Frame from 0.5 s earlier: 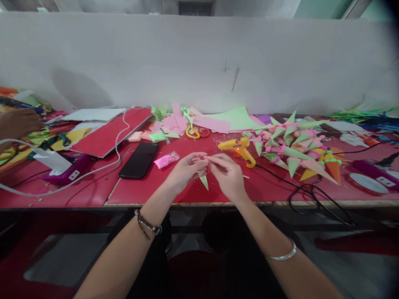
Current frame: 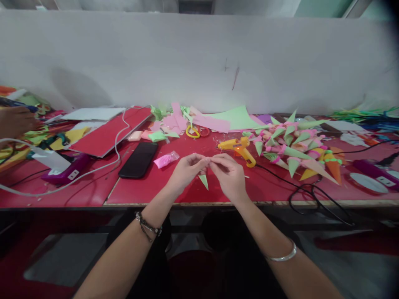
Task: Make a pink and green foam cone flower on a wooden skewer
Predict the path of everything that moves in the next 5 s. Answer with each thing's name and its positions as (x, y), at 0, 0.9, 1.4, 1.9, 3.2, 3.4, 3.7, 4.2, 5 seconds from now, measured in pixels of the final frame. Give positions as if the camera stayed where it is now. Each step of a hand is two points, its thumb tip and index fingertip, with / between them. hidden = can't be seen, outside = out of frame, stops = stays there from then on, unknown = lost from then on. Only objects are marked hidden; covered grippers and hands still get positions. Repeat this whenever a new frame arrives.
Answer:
left hand: (210, 159)/(209, 162) (193, 150)/(198, 149) (194, 149)/(198, 148) (192, 147)/(197, 147) (190, 147)/(191, 144) (186, 142)/(187, 150) (187, 142)/(185, 151) (186, 141)/(189, 147) (186, 143)/(189, 146)
right hand: (210, 163)/(206, 162) (212, 160)/(212, 157) stops

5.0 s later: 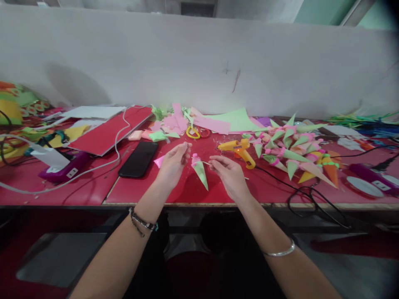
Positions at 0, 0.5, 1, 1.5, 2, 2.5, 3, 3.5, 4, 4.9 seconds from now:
left hand: (188, 144)/(190, 147) (181, 138)/(184, 148) (183, 143)/(185, 155) (190, 155)/(192, 166) (193, 156)/(192, 167) (194, 157)/(193, 167) (194, 158)/(194, 167) (195, 158)/(195, 168) (200, 154)/(196, 167) (204, 152)/(202, 166)
right hand: (212, 161)/(212, 159) (212, 159)/(210, 157) (200, 162)/(197, 161) (198, 163)/(195, 162) (198, 162)/(198, 162) (198, 162)/(200, 161) (198, 162)/(200, 161) (198, 164)/(200, 161) (203, 159)/(200, 152) (208, 159)/(202, 157)

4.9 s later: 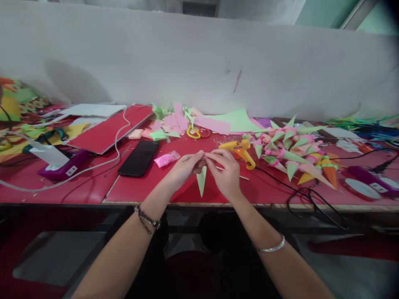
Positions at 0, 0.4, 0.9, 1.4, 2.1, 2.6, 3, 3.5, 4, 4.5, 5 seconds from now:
green foam cone with pink top: (201, 176) (201, 176) (202, 176) (200, 168) (206, 166) (206, 166) (206, 165) (206, 165) (202, 166) (205, 169) (205, 169)
small clear bag of pink beads: (166, 159) (166, 159) (166, 159) (166, 159) (166, 159) (166, 159) (166, 159) (166, 159) (166, 159) (172, 157) (178, 156)
left hand: (205, 151)/(203, 166) (197, 151)/(205, 151) (204, 167)/(200, 154) (203, 170)/(200, 158) (215, 166)/(210, 158) (214, 167)/(209, 156) (215, 166)/(210, 156) (214, 167)/(212, 156) (209, 172)/(201, 158) (172, 153)/(183, 147) (180, 162)/(177, 152)
right hand: (209, 159)/(203, 157) (214, 155)/(215, 155) (215, 156)/(211, 156) (217, 156)/(213, 155) (213, 159)/(211, 158) (213, 159)/(213, 157) (213, 159)/(215, 156) (212, 159)/(213, 154) (209, 160)/(210, 161) (209, 160)/(210, 160) (212, 159)/(214, 157)

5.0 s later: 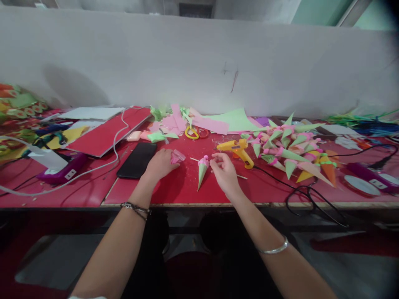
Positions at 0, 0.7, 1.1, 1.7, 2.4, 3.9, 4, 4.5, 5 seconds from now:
small clear bag of pink beads: (176, 157) (196, 163) (197, 166) (201, 169) (199, 168) (171, 159) stops
left hand: (178, 163)/(175, 154) (206, 174)/(201, 154) (206, 180)/(202, 158) (207, 181)/(202, 164) (200, 171)/(201, 161) (203, 156)/(204, 168) (206, 158)/(204, 171) (206, 160)/(207, 168) (205, 159)/(205, 165)
right hand: (210, 160)/(212, 157) (206, 163)/(204, 161) (205, 166)/(203, 164) (202, 174)/(196, 173) (199, 174)/(195, 172) (206, 164)/(201, 162) (206, 164)/(201, 163) (208, 163)/(205, 163) (212, 161)/(208, 162)

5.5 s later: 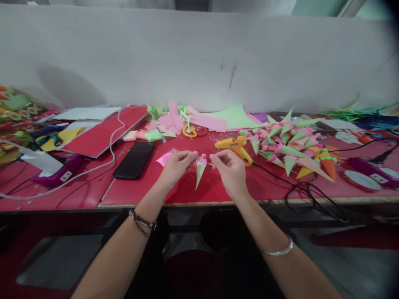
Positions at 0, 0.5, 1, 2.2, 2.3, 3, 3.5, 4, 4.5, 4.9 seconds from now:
green foam cone with pink top: (201, 169) (201, 169) (201, 169) (201, 169) (201, 169) (201, 169) (197, 165) (199, 173) (202, 172) (198, 161)
left hand: (199, 153)/(198, 163) (194, 152)/(199, 150) (193, 146)/(193, 162) (190, 145)/(188, 159) (193, 147)/(189, 159) (203, 161)/(199, 153) (201, 169)/(194, 169) (192, 156)/(191, 164) (207, 177)/(203, 166) (203, 158)/(201, 169)
right hand: (213, 155)/(214, 159) (213, 154)/(210, 151) (215, 152)/(211, 156) (212, 155)/(210, 158) (210, 157)/(210, 157) (213, 155)/(211, 157) (213, 155)/(214, 157) (213, 155)/(214, 155) (213, 156)/(213, 154) (222, 150)/(221, 147)

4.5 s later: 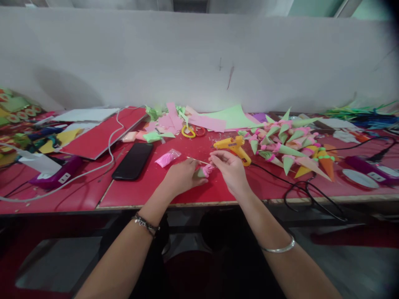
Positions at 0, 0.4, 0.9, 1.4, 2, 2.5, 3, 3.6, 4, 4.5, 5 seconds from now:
green foam cone with pink top: (201, 173) (196, 161) (199, 158) (203, 162) (203, 162) (199, 160) (194, 158) (202, 158) stops
left hand: (206, 178)/(202, 167) (201, 159)/(200, 169) (196, 147)/(207, 164) (199, 149)/(209, 167) (199, 151)/(208, 169) (195, 151)/(204, 164) (190, 150)/(199, 157) (202, 153)/(207, 162) (201, 158)/(206, 163) (212, 160)/(204, 168) (213, 166)/(207, 170)
right hand: (211, 156)/(211, 154) (220, 151)/(220, 148) (214, 155)/(215, 152) (213, 155)/(213, 152) (214, 154)/(215, 154) (220, 151)/(217, 152) (207, 163)/(202, 161) (216, 152)/(216, 154) (222, 149)/(224, 151) (218, 152)/(216, 151) (217, 153)/(214, 151)

